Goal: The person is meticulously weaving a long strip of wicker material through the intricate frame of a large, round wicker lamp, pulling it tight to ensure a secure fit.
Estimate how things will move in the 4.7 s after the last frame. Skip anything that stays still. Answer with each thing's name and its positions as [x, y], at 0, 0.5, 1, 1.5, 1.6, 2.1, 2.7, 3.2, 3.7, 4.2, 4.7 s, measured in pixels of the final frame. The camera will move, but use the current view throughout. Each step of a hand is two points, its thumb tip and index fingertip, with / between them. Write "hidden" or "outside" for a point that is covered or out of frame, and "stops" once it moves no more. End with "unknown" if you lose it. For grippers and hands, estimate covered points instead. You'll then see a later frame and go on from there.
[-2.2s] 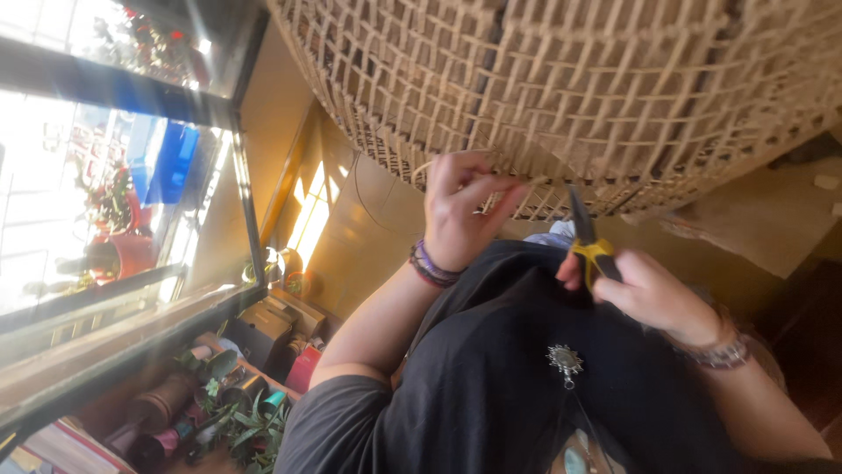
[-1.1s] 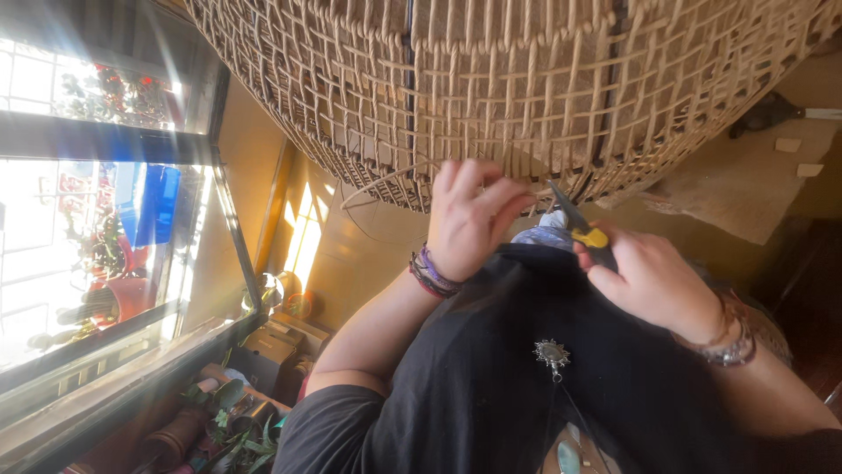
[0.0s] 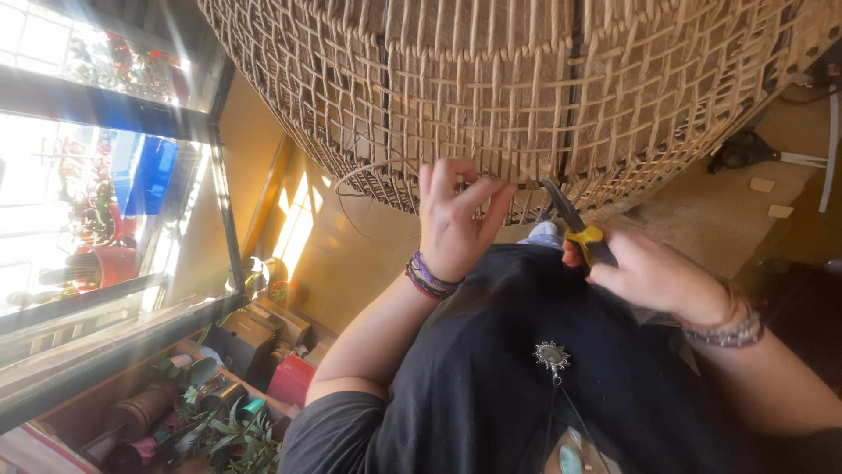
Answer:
yellow and black needle-nose pliers: [581, 234] [586, 212] [641, 223] [634, 194] [676, 202] [683, 200] [664, 177] [800, 190] [701, 204] [691, 181] [687, 203]
large round wicker lampshade: [500, 92] [508, 92] [540, 84] [548, 91] [549, 86] [578, 73] [577, 74] [558, 77] [582, 62] [576, 70] outside
long wicker strip: [513, 186] [513, 185] [580, 176] [576, 172] [586, 172] [628, 162] [609, 156] [645, 156] [664, 155] [675, 154] [618, 188]
left hand: [510, 186]/[502, 188] [528, 193]/[486, 174] [585, 181]/[569, 190] [596, 174]/[557, 181] [588, 177]/[547, 171] [638, 167]/[621, 172] [634, 160]/[603, 167] [569, 184]/[564, 191] [589, 189]/[608, 175] [580, 198]/[597, 179] [563, 179]/[563, 159]
right hand: [590, 268]/[571, 261] [602, 235]/[605, 224] [656, 259]/[634, 251] [659, 219]/[655, 207] [693, 221]/[707, 204] [710, 231]/[681, 235] [698, 203]/[679, 208] [806, 217]/[810, 191] [685, 219]/[694, 221] [704, 171]/[726, 166] [602, 64]/outside

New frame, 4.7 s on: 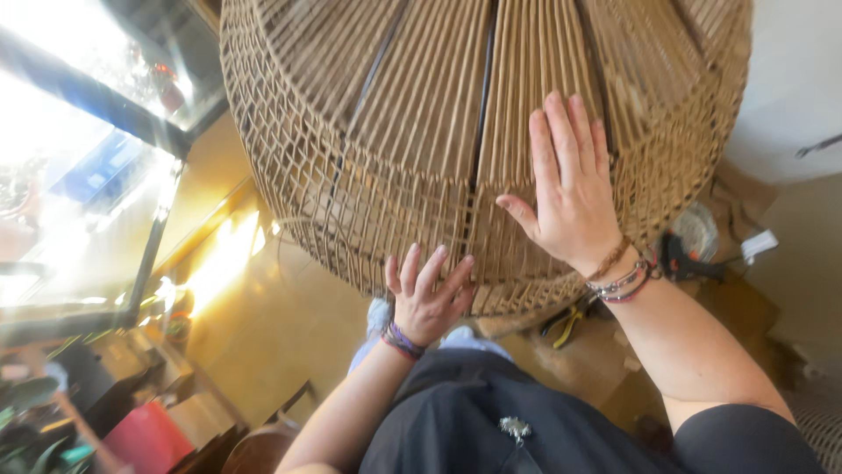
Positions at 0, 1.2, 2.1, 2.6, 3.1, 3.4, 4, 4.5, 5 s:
large round wicker lampshade: [480, 132] [424, 116] [399, 89] [391, 149] [397, 173] [404, 186] [387, 189] [383, 186] [380, 197]
long wicker strip: [507, 298] [507, 298] [507, 298] [338, 264] [331, 237] [380, 280] [303, 233] [362, 279] [331, 252]
left hand: [470, 280]/[471, 263] [334, 254]/[350, 239] [280, 193]/[287, 178] [274, 216]/[264, 192] [278, 204]/[274, 186] [265, 192]/[263, 180] [268, 198]/[266, 183] stops
right hand: [496, 202]/[535, 115] [426, 46]/[465, 59] outside [297, 282]/[318, 262] [307, 257]/[305, 264] [396, 348]/[391, 366] [269, 235]/[261, 240] [366, 335]/[369, 377] [311, 266]/[311, 291]

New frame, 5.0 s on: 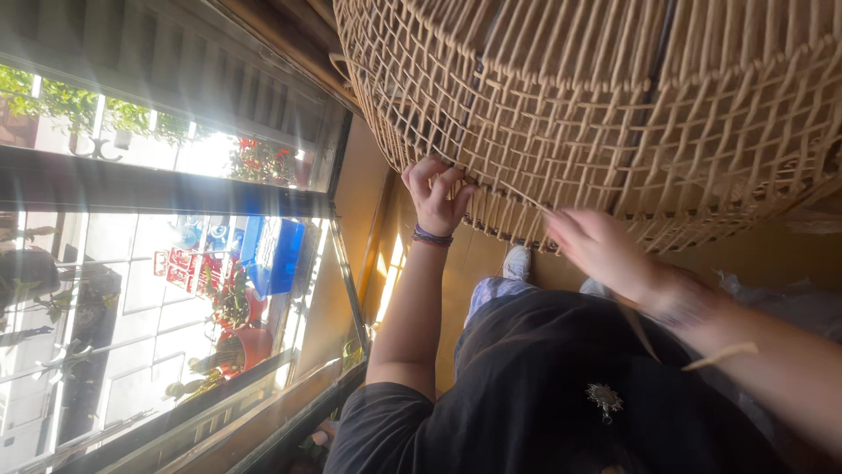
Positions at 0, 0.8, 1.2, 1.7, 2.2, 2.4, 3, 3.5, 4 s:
long wicker strip: [539, 207] [578, 231] [534, 209] [496, 193] [493, 192] [529, 219] [536, 227] [512, 206] [497, 194]
right hand: [550, 222]/[564, 247] [661, 275]/[642, 273] [560, 226]/[548, 246] [505, 197]/[495, 232] [494, 197]/[485, 217] [583, 242]/[561, 265] [573, 246]/[597, 293] [532, 222]/[554, 254] [487, 192]/[476, 230]

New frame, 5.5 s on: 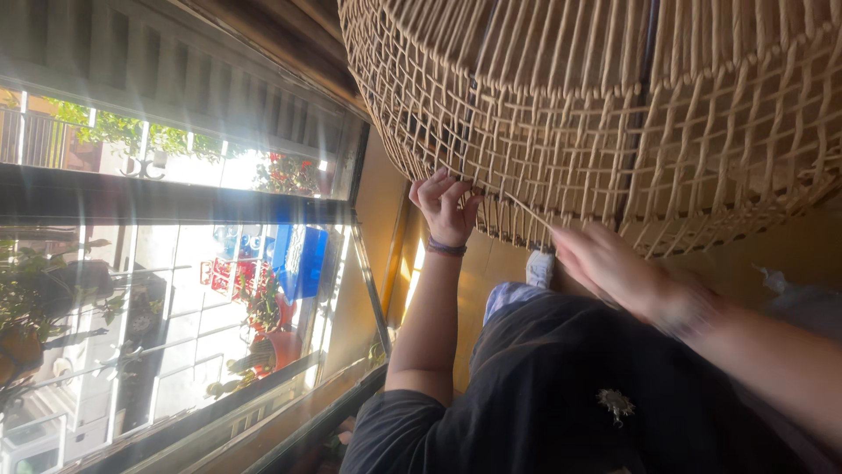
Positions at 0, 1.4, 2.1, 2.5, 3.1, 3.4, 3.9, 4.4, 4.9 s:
long wicker strip: [533, 215] [577, 238] [583, 232] [562, 230] [576, 232] [526, 203] [553, 218] [603, 231] [589, 241]
right hand: [550, 252]/[574, 276] [642, 284]/[680, 316] [618, 257]/[643, 293] [599, 254]/[629, 296] [631, 263]/[658, 304] [538, 209]/[549, 247] [588, 243]/[614, 288] [643, 268]/[676, 309] [653, 276]/[683, 316]

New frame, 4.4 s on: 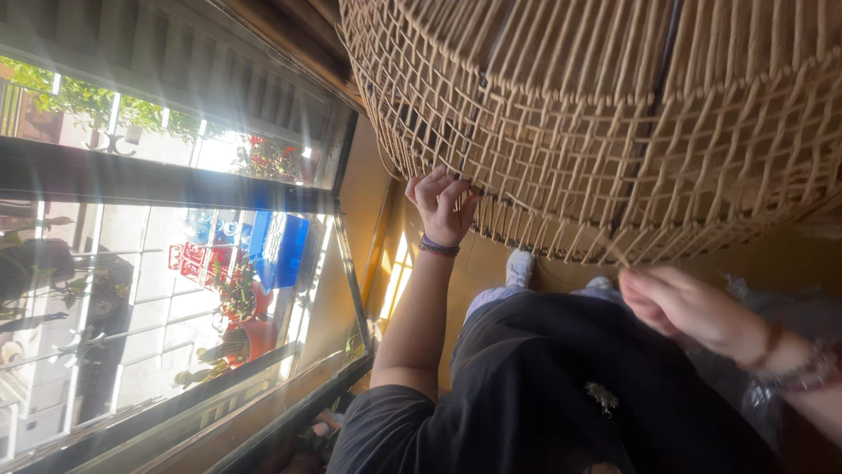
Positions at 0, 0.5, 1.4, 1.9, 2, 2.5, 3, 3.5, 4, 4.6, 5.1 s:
large round wicker lampshade: [599, 116] [598, 117] [592, 114] [594, 111] [592, 111] [595, 111] [598, 112] [599, 111] [599, 110] [604, 110] [567, 111]
long wicker strip: [592, 234] [578, 243] [503, 195] [524, 210] [511, 201] [522, 208] [545, 226] [564, 233] [565, 230] [557, 226] [532, 208]
left hand: [477, 195]/[466, 184] [483, 202]/[469, 184] [480, 197]/[465, 182] [477, 194]/[466, 183] [476, 194]/[465, 183] [476, 192]/[466, 182] [482, 199]/[469, 185] [484, 199]/[469, 186] [483, 195]/[473, 185] [483, 194]/[472, 184] [374, 111]/[350, 92]
right hand: [629, 272]/[658, 313] [638, 280]/[664, 321] [501, 195]/[524, 230] [542, 233]/[549, 266] [513, 206]/[525, 237] [531, 226]/[539, 266] [581, 250]/[608, 284] [604, 259]/[642, 295] [622, 268]/[656, 302] [607, 258]/[633, 293] [556, 233]/[558, 227]

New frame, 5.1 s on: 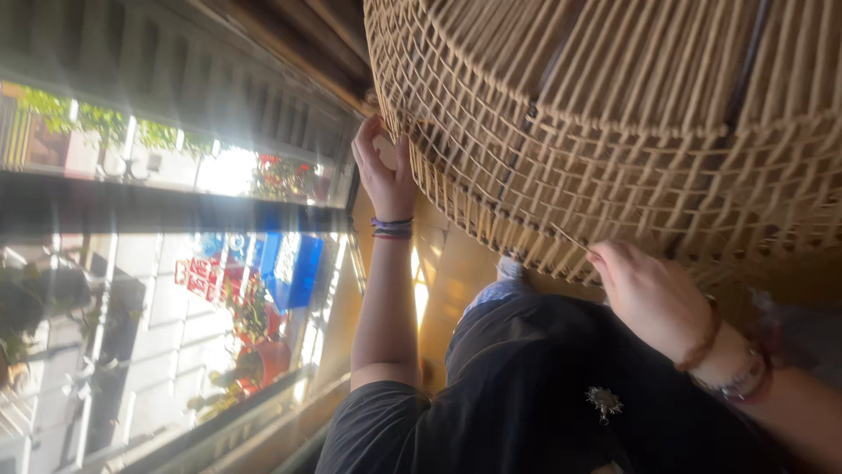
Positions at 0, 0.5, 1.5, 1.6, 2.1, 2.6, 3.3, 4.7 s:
large round wicker lampshade: [616, 129] [616, 129] [565, 137] [574, 131] [555, 133] [555, 133] [555, 133] [569, 163]
long wicker strip: [568, 237] [529, 224] [585, 249] [607, 269] [563, 237] [547, 235] [550, 233] [556, 235]
left hand: [403, 138]/[378, 118] [383, 116]/[392, 134] [502, 219]/[492, 207] [504, 218]/[490, 207] [391, 149]/[395, 129] [351, 105]/[400, 104] [387, 173]/[431, 159] [510, 219]/[506, 202]
right hand: [595, 264]/[597, 258] [559, 237]/[587, 265] [652, 273]/[666, 321] [659, 307]/[686, 356] [598, 261]/[606, 259] [574, 242]/[610, 281] [581, 245]/[612, 280] [577, 251]/[591, 260]

